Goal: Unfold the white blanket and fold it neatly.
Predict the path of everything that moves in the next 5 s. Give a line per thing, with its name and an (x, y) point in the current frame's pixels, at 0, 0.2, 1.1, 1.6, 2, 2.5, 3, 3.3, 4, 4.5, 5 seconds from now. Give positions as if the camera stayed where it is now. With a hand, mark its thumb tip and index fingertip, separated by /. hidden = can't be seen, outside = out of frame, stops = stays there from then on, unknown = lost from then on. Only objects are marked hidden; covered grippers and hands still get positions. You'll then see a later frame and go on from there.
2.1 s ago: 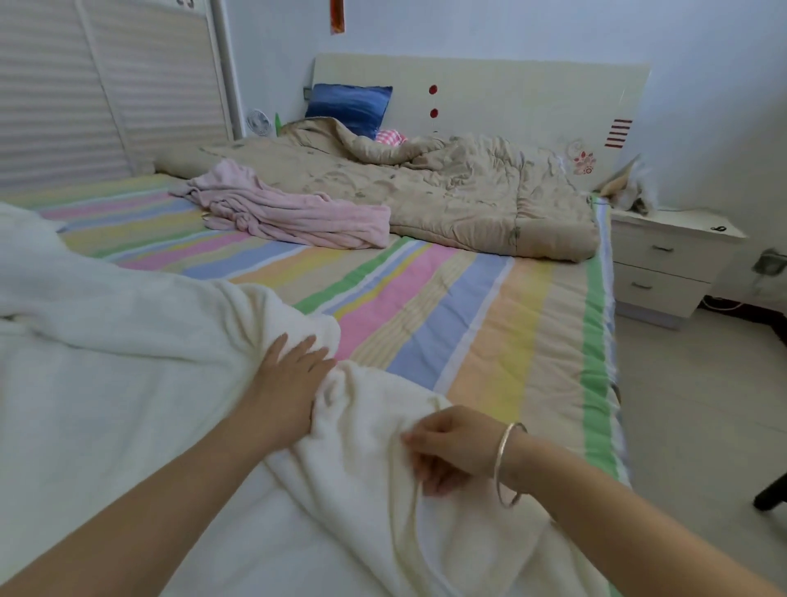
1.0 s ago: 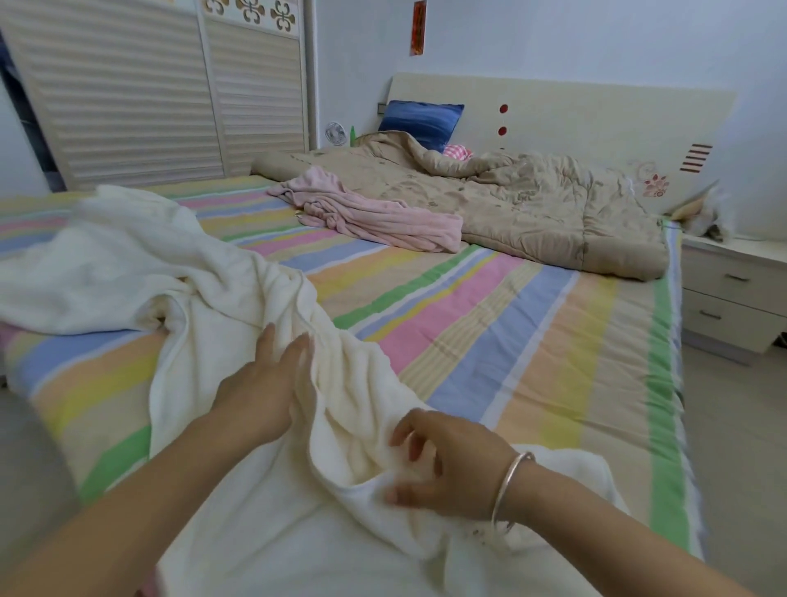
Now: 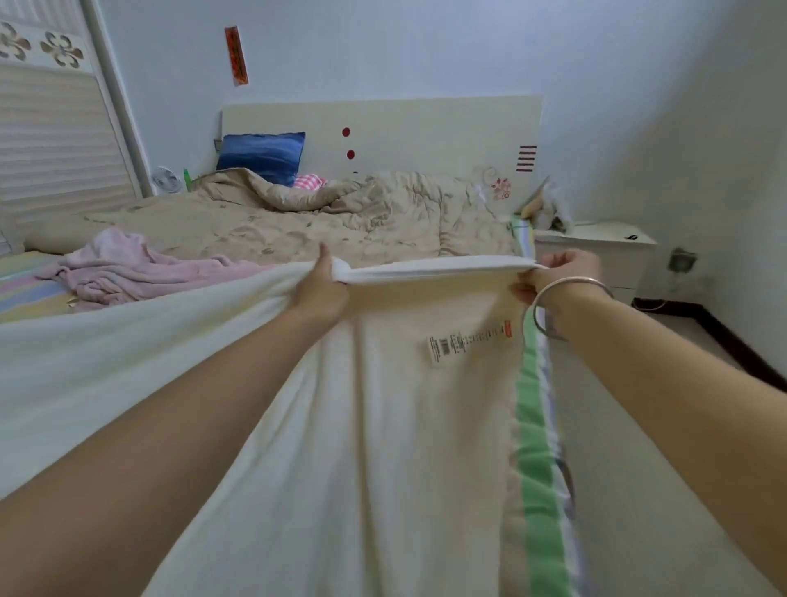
white blanket: (277, 449) (361, 389) (321, 386) (305, 391) (282, 441) outside outside outside hidden hidden outside
left hand: (336, 280)/(323, 237) (388, 296)/(383, 269) (406, 339)/(412, 329) (420, 340)/(419, 329) (406, 491)/(427, 459) outside unknown
right hand: (517, 279)/(531, 269) (549, 273)/(537, 268) (453, 356)/(455, 343) (468, 337)/(477, 324) (469, 551)/(447, 483) outside outside unknown

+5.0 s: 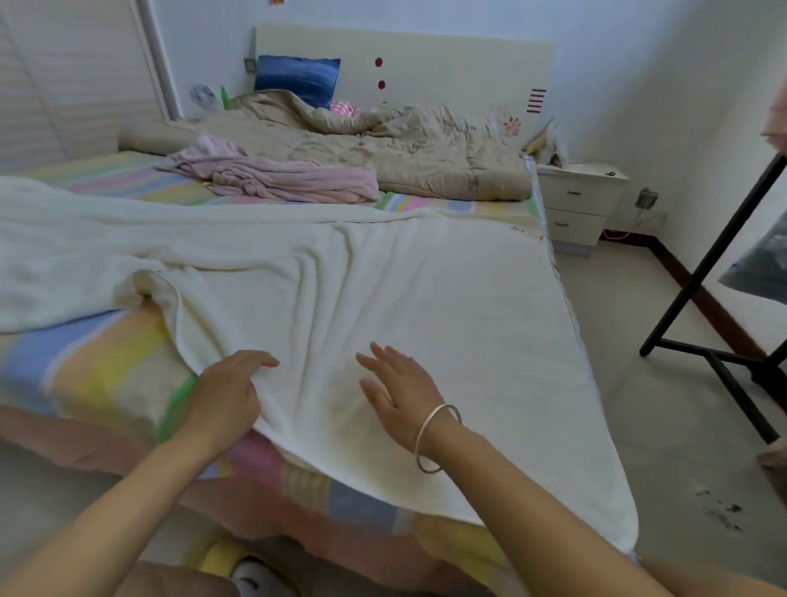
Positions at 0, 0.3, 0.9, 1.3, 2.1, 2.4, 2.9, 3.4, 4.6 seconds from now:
white blanket: (289, 289) (289, 282) (256, 274) (217, 276) (160, 280) (145, 278) (154, 273) (98, 248) (75, 246)
left hand: (237, 388)/(272, 363) (171, 400)/(205, 348) (105, 290)/(124, 296) (70, 374)/(78, 359) (38, 347)/(50, 358) outside/(51, 325) outside outside outside
right hand: (362, 375)/(361, 350) (280, 421)/(277, 406) (184, 324)/(186, 325) (112, 371)/(127, 356) (84, 380)/(101, 381) (73, 365)/(82, 367) (2, 297)/outside (22, 268)/(19, 271) outside

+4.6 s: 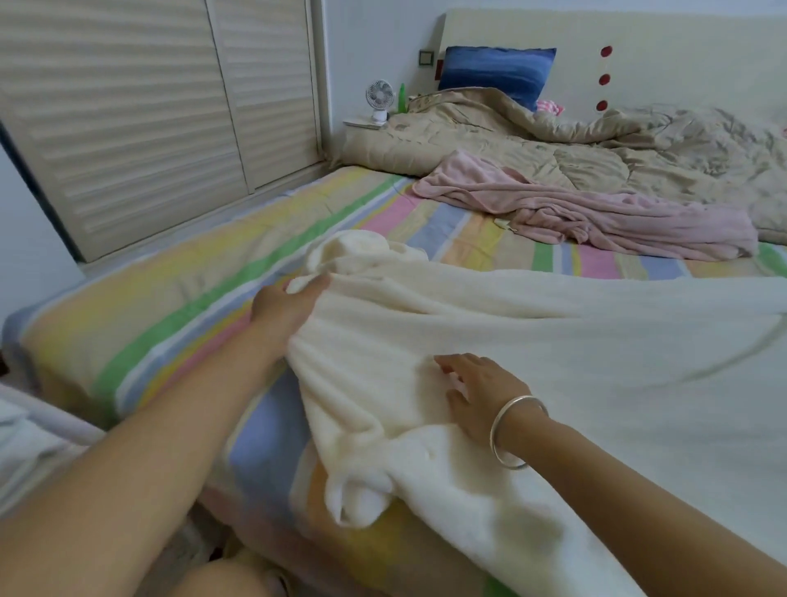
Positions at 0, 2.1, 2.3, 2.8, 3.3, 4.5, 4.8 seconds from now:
white blanket: (615, 394) (378, 327) (357, 299) (402, 247) (374, 272) (360, 304) (343, 306)
left hand: (329, 268)/(311, 287) (294, 289)/(290, 288) (292, 255)/(284, 264) (196, 252)/(204, 253) (260, 274)/(261, 275) (139, 287)/(122, 291) (64, 302)/(50, 303)
right hand: (453, 384)/(434, 356) (347, 255)/(358, 248) (373, 202)/(377, 190) (336, 229)/(342, 211) (210, 301)/(234, 290) (223, 373)/(221, 358) (152, 364)/(155, 357)

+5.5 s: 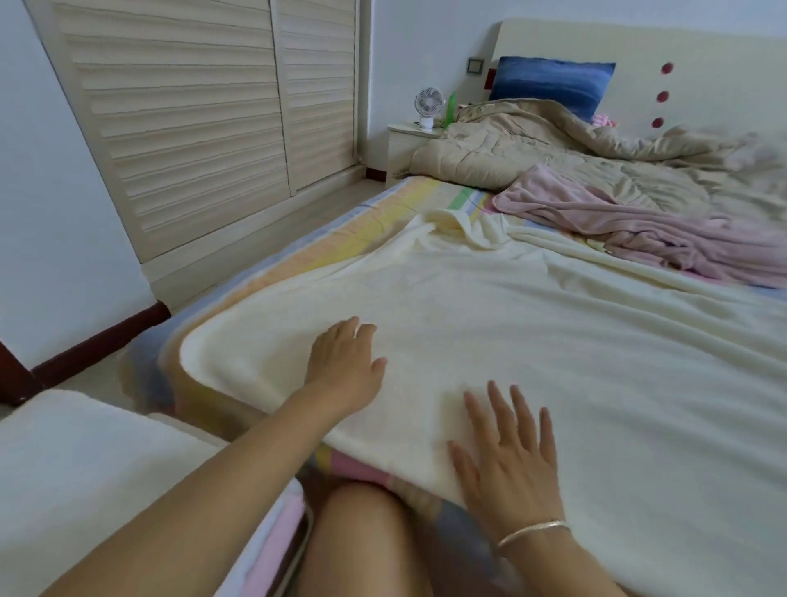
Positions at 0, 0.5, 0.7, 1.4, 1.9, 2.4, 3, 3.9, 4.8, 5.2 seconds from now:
white blanket: (559, 363) (700, 429) (734, 441) (759, 458) outside outside outside (557, 351) (472, 269) (430, 268)
left hand: (382, 349)/(370, 317) outside/(665, 582) (604, 579)/(648, 570) (726, 573)/(741, 549) outside outside outside (307, 314)/(286, 299) (363, 223)/(363, 212) (347, 225)/(348, 217)
right hand: (455, 433)/(468, 410) outside outside outside outside outside outside (342, 340)/(344, 316) (468, 199)/(470, 197) (424, 208)/(440, 182)

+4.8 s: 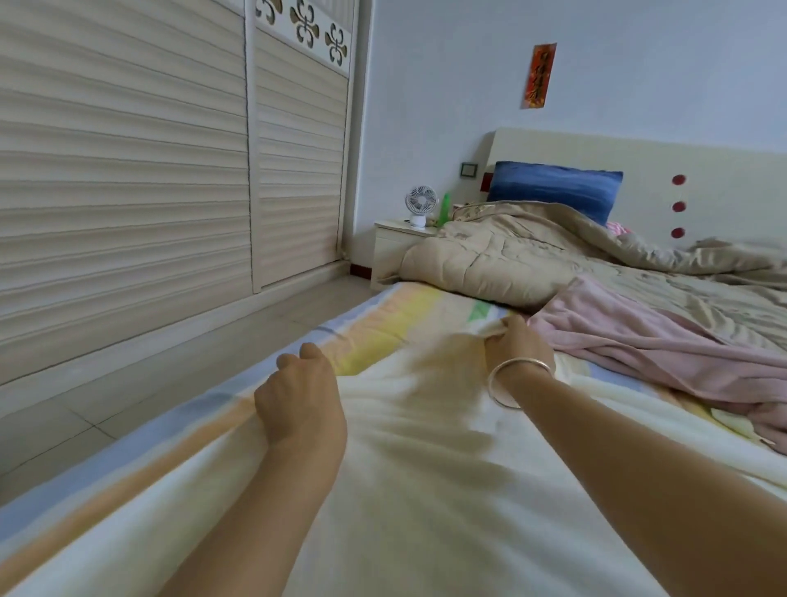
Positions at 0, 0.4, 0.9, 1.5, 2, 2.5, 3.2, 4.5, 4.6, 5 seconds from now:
white blanket: (529, 492) (433, 457) (443, 443) (526, 452) outside outside hidden outside outside outside
left hand: (300, 383)/(303, 359) (273, 377)/(279, 361) (298, 385)/(310, 366) (327, 404)/(335, 393) outside unknown
right hand: (500, 332)/(502, 327) (418, 334)/(443, 296) (412, 330)/(424, 290) (379, 451)/(386, 414) unknown

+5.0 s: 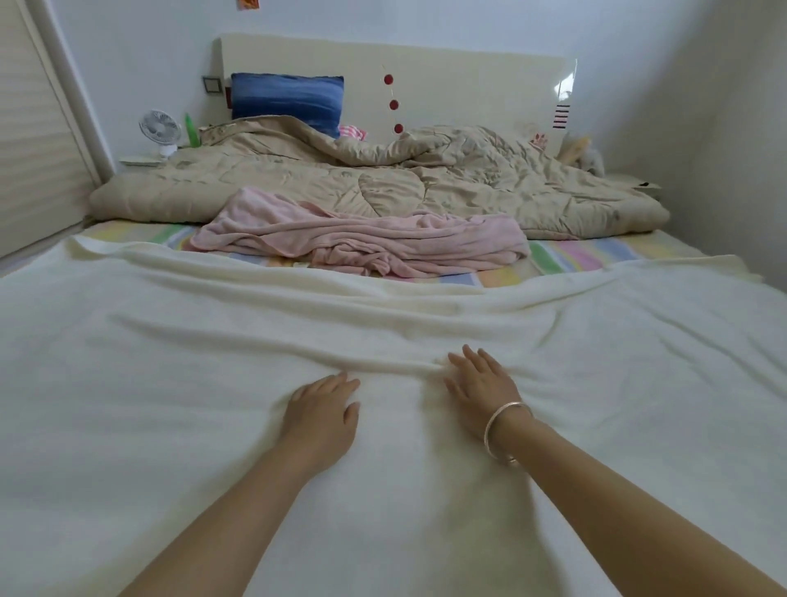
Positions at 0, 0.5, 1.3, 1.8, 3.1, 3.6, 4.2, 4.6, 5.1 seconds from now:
white blanket: (400, 388) (473, 427) (453, 346) (452, 348) (449, 342) (414, 406) (384, 472) (514, 383) (609, 388)
left hand: (354, 394)/(358, 368) (461, 408)/(451, 385) (430, 280)/(425, 272) (417, 304)/(420, 301) (426, 310)/(422, 309) (255, 484)/(240, 433) (177, 573)/(196, 534) (597, 419)/(592, 394) (702, 412)/(657, 384)
right hand: (449, 374)/(452, 348) (557, 422)/(549, 391) (497, 286)/(493, 284) (508, 296)/(499, 292) (465, 328)/(466, 307) (340, 538)/(336, 464) outside/(367, 502) (687, 428)/(670, 393) outside

